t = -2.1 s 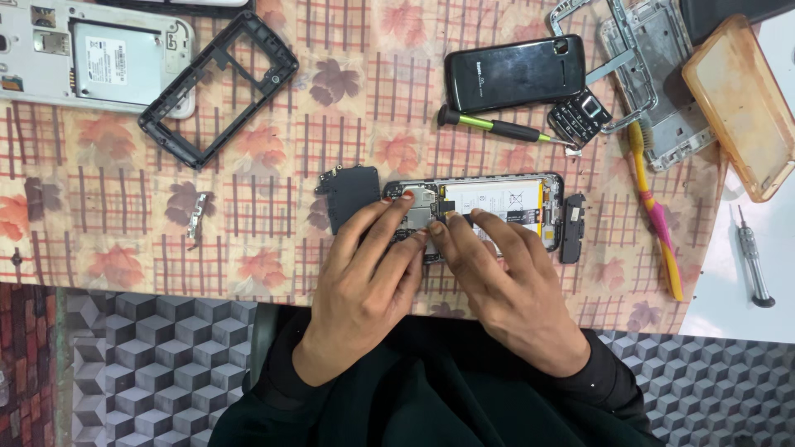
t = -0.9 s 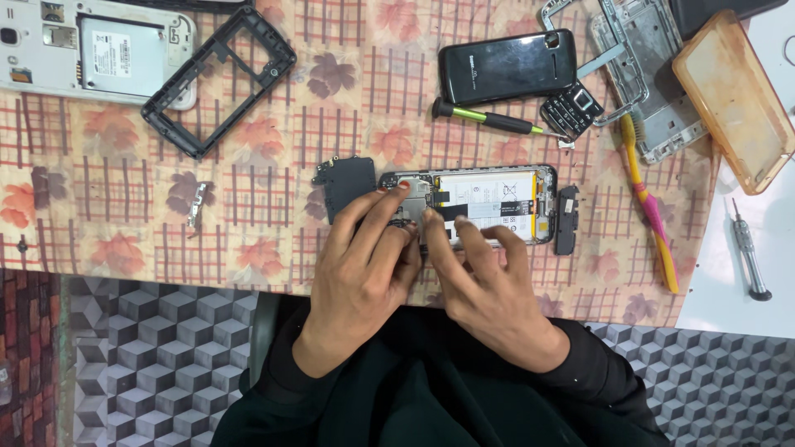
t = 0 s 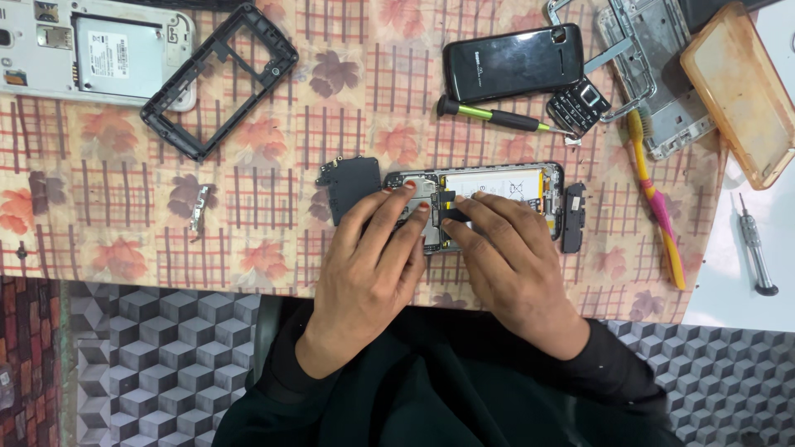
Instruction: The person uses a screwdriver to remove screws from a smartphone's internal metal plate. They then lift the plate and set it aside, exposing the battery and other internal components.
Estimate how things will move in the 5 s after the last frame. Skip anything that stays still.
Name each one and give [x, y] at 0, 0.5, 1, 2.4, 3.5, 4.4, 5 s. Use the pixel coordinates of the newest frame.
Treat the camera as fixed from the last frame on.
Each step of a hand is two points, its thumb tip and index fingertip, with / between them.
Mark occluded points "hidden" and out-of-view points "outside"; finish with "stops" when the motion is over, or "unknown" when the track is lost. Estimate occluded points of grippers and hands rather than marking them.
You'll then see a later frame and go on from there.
right hand: [469, 241]/[451, 217] [479, 246]/[439, 210] [486, 234]/[441, 208] [469, 233]/[435, 215] [467, 234]/[446, 224] [468, 251]/[468, 206] [413, 286]/[413, 278]

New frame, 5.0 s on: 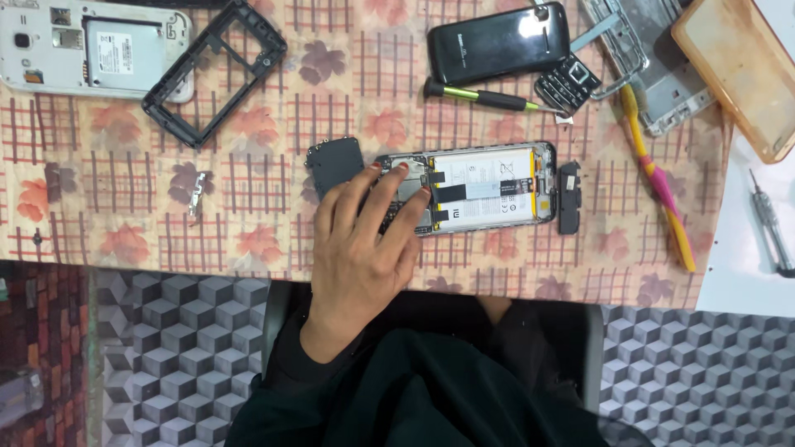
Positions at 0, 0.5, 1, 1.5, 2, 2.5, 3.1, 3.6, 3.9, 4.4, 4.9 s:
left hand: [409, 228]/[420, 193] [410, 243]/[424, 213] [409, 205]/[416, 185] [405, 222]/[419, 195] [411, 222]/[422, 195] [391, 254]/[405, 227] [397, 258]/[403, 236] [393, 255]/[402, 236] [400, 248]/[405, 228] [406, 248]/[409, 222] [415, 244]/[413, 242]
right hand: [420, 282]/[420, 274] [419, 283]/[417, 260] [408, 315]/[419, 319] [403, 327]/[416, 331] [400, 339]/[416, 341] [414, 317]/[423, 317] [419, 278]/[421, 262] [463, 339]/[456, 320] [554, 354]/[551, 345] [595, 273]/[601, 256] [610, 302]/[612, 275]

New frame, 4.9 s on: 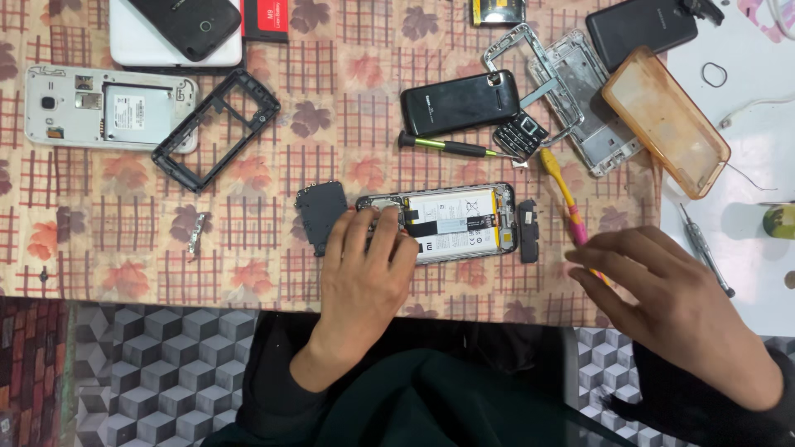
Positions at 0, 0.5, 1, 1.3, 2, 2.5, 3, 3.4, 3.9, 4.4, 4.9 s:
black motherboard cover plate: [322, 212] [322, 212] [322, 212] [322, 212] [322, 212] [322, 212] [322, 212] [322, 212] [322, 212] [323, 225] [388, 238]
green and black screwdriver: [450, 147] [444, 144] [457, 190] [459, 243] [462, 247] [460, 253] [458, 249] [463, 246] [479, 263] [536, 330] [546, 333]
left hand: [398, 246]/[396, 242] [401, 246]/[402, 224] [385, 243]/[386, 241] [380, 241]/[382, 216] [384, 235]/[387, 215] [387, 237]/[388, 215] [386, 236]/[387, 214] [384, 237]/[389, 210] [357, 262]/[340, 219] [344, 254]/[309, 182] [400, 271]/[391, 197]
right hand: [579, 285]/[576, 258] [472, 171]/[451, 138] [474, 199]/[443, 180] [432, 234]/[407, 201] [442, 242]/[408, 217] [452, 235]/[406, 217] [443, 242]/[405, 218] [451, 241]/[401, 207] [451, 252]/[423, 211] [518, 311]/[491, 278] [527, 328]/[512, 297]

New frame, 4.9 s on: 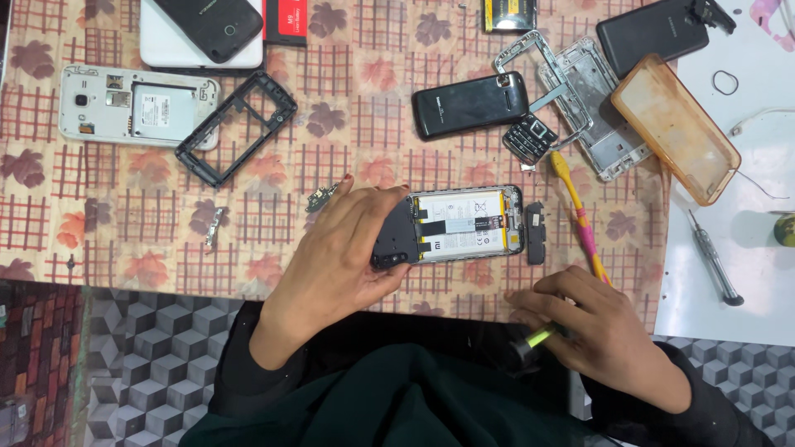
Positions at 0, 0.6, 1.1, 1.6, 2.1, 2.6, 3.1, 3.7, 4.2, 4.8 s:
black motherboard cover plate: [395, 232] [401, 230] [403, 229] [412, 229] [405, 229] [401, 227] [401, 230] [402, 238] stops
green and black screwdriver: [548, 332] [567, 314] [601, 294] [598, 270] [585, 229] [609, 176] [568, 155] [545, 179] [466, 183] [464, 190]
left hand: [405, 267]/[399, 193] [407, 273]/[410, 221] [410, 271]/[408, 216] [414, 267]/[412, 222] [420, 266]/[405, 229] [417, 264]/[408, 236] [414, 264]/[403, 242] [420, 275]/[403, 242] [418, 273]/[400, 242] [418, 274]/[395, 245]
right hand: [530, 327]/[515, 295] [566, 326]/[552, 295] [584, 301]/[602, 282] [576, 273]/[648, 267] [561, 236]/[628, 232] [577, 186]/[652, 168] [542, 165]/[601, 138] [515, 191]/[595, 155] [441, 198]/[498, 161] [444, 210]/[492, 178]

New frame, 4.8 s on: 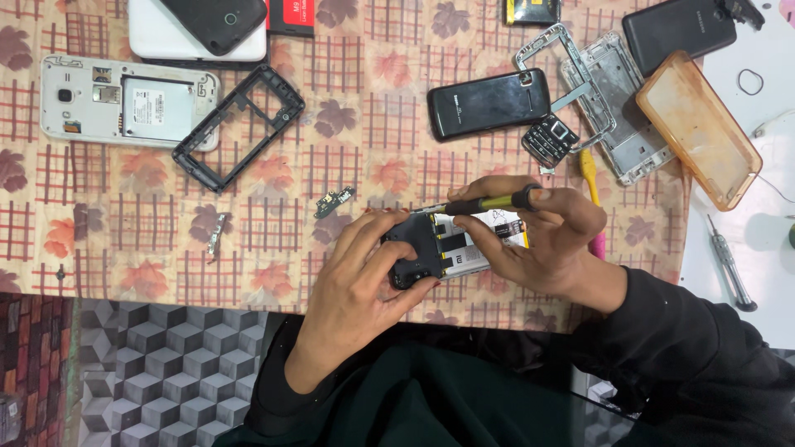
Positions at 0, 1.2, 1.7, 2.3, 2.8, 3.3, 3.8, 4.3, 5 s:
opened smartphone with white battery: [461, 241] [462, 239] [462, 238] [464, 237] [466, 240] [474, 240] [474, 239] [476, 239] [473, 226]
green and black screwdriver: [486, 204] [469, 211] [476, 199] [455, 224] [451, 238] [457, 227] [525, 166] [544, 173] [553, 159]
left hand: [430, 284]/[406, 256] [432, 283]/[406, 253] [430, 283]/[406, 256] [434, 281]/[407, 254] [433, 287]/[391, 280] [420, 291]/[394, 285] [429, 289]/[405, 260] [433, 296]/[413, 252] [433, 288]/[416, 241]
right hand: [460, 220]/[523, 197] [452, 230]/[495, 203] [466, 221]/[517, 188] [437, 239]/[475, 221] [437, 241]/[439, 221] [453, 237]/[474, 225] [500, 189]/[577, 142] [518, 189]/[593, 149] [523, 167]/[594, 140]

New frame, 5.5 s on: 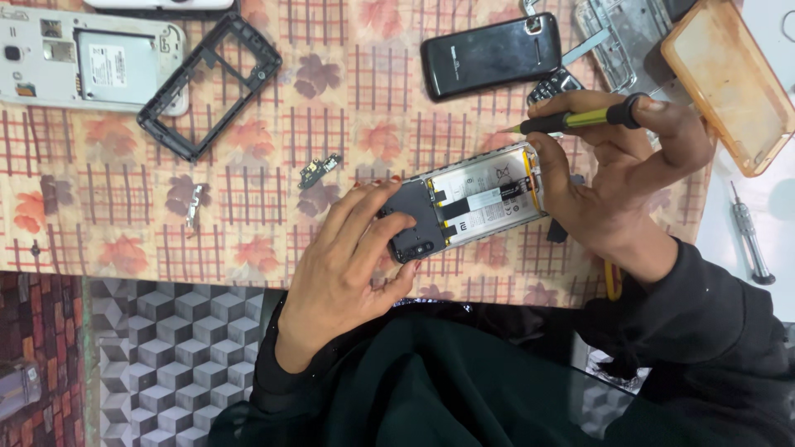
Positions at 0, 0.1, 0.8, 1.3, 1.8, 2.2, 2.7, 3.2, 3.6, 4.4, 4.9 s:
green and black screwdriver: [573, 119] [577, 117] [577, 111] [590, 113] [601, 103] [620, 96] [606, 142] [609, 135] [613, 140] [612, 138] [663, 180]
small black speaker module: [562, 216] [562, 216] [562, 216] [562, 216] [562, 216] [562, 216] [562, 216] [562, 216] [562, 216] [590, 214] [588, 213]
left hand: [411, 262]/[404, 217] [412, 264]/[405, 219] [429, 293]/[418, 291] [425, 275]/[419, 269] [424, 338]/[422, 336] [424, 268]/[414, 208] [420, 270]/[408, 196] [420, 261]/[412, 201] [420, 268]/[405, 198] [414, 252]/[396, 196] [427, 252]/[407, 218]
right hand: [540, 128]/[619, 115] [543, 126]/[628, 107] [542, 122]/[622, 102] [551, 121]/[645, 100] [565, 116]/[653, 85] [579, 121]/[670, 67] [607, 166]/[640, 105] [610, 156]/[657, 95] [612, 169]/[646, 106] [602, 158]/[669, 82] [622, 192]/[730, 180]

